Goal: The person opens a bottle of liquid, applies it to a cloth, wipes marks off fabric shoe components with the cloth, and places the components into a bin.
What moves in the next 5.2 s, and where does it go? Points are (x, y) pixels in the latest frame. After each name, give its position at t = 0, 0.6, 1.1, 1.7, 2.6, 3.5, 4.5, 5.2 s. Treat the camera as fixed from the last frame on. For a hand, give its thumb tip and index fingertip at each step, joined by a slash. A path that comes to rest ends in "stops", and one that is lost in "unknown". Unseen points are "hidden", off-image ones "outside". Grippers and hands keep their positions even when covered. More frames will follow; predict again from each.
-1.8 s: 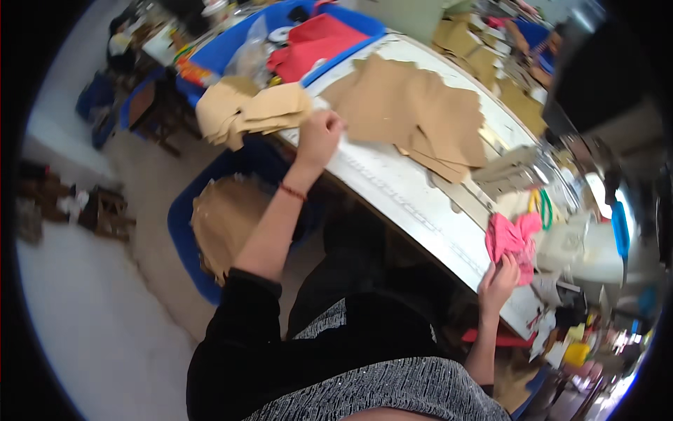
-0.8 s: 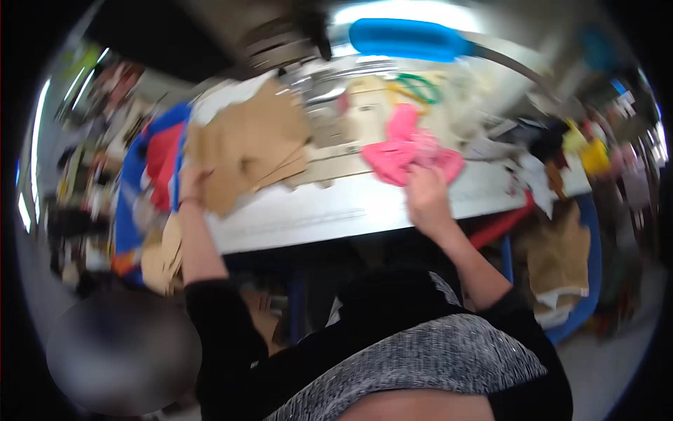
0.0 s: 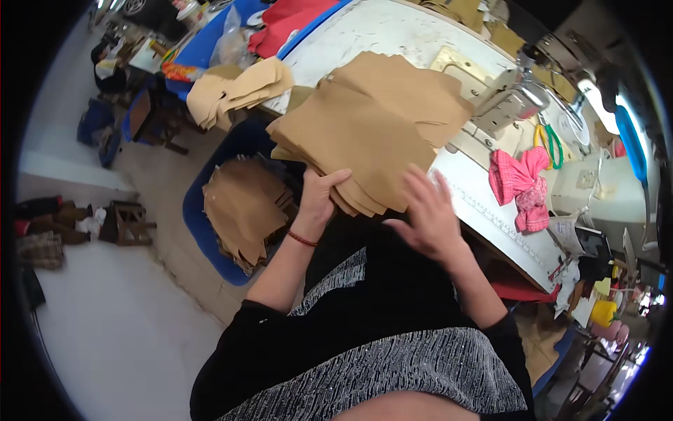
stack of tan fabric shoe pieces: (370, 126) (381, 124) (385, 127) (388, 118) (414, 109) (425, 65) (417, 7) (318, 135)
tan fabric piece with olive cuff: hidden (292, 140) (294, 138) (304, 126) (346, 136) (333, 138) (313, 163) hidden
left hand: (346, 169)/(338, 148) (305, 158)/(315, 152) (309, 155)/(320, 150) (324, 152)/(327, 135) (349, 162)/(340, 142) (320, 173)/(313, 152) (283, 201)/(284, 180) (288, 152)/(288, 137)
right hand: (400, 215)/(412, 187) (346, 178)/(349, 155) (343, 144)/(360, 149) (339, 134)/(359, 137) (409, 97)/(405, 85) (440, 21)/(431, 4) outside (336, 178)/(335, 170)

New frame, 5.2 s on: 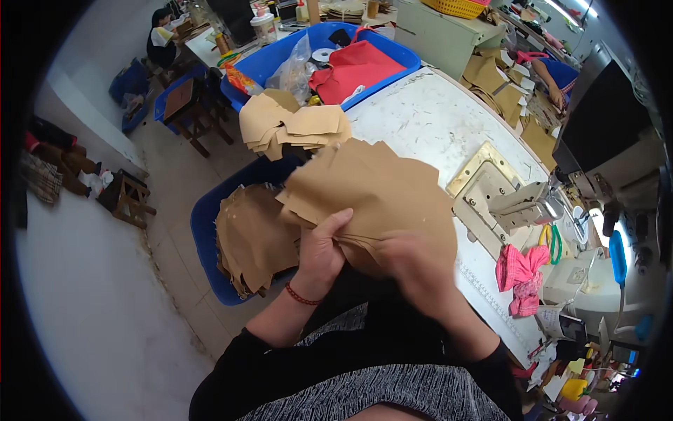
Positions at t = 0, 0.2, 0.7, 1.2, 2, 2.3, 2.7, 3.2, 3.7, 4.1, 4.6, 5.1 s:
stack of tan fabric shoe pieces: (370, 200) (403, 156) (466, 83) (432, 126) stops
red fabric bag: (355, 69) (355, 69) (355, 69) (355, 69) (364, 83) (380, 81) (377, 63) (331, 63) (335, 60) (330, 77) (342, 72) (342, 72)
left hand: (342, 209)/(344, 194) (382, 136)/(378, 116) (438, 78)/(435, 65) (326, 63)/(326, 65) (329, 72)/(322, 71) (365, 93)/(358, 84) (364, 65)/(367, 54) (311, 53)/(308, 55) (357, 80)/(368, 72) (325, 94)/(340, 89) (388, 136)/(380, 134) (404, 209)/(394, 211)
right hand: (392, 251)/(391, 243) (505, 204)/(491, 211) (469, 217)/(465, 229) (414, 181)/(418, 183) (410, 195)/(414, 189) (409, 193)/(414, 188) (409, 192)/(415, 187) (408, 187)/(412, 181) (405, 185)/(410, 180) (406, 184)/(412, 181) (412, 177)/(417, 178) (414, 188)/(418, 188)

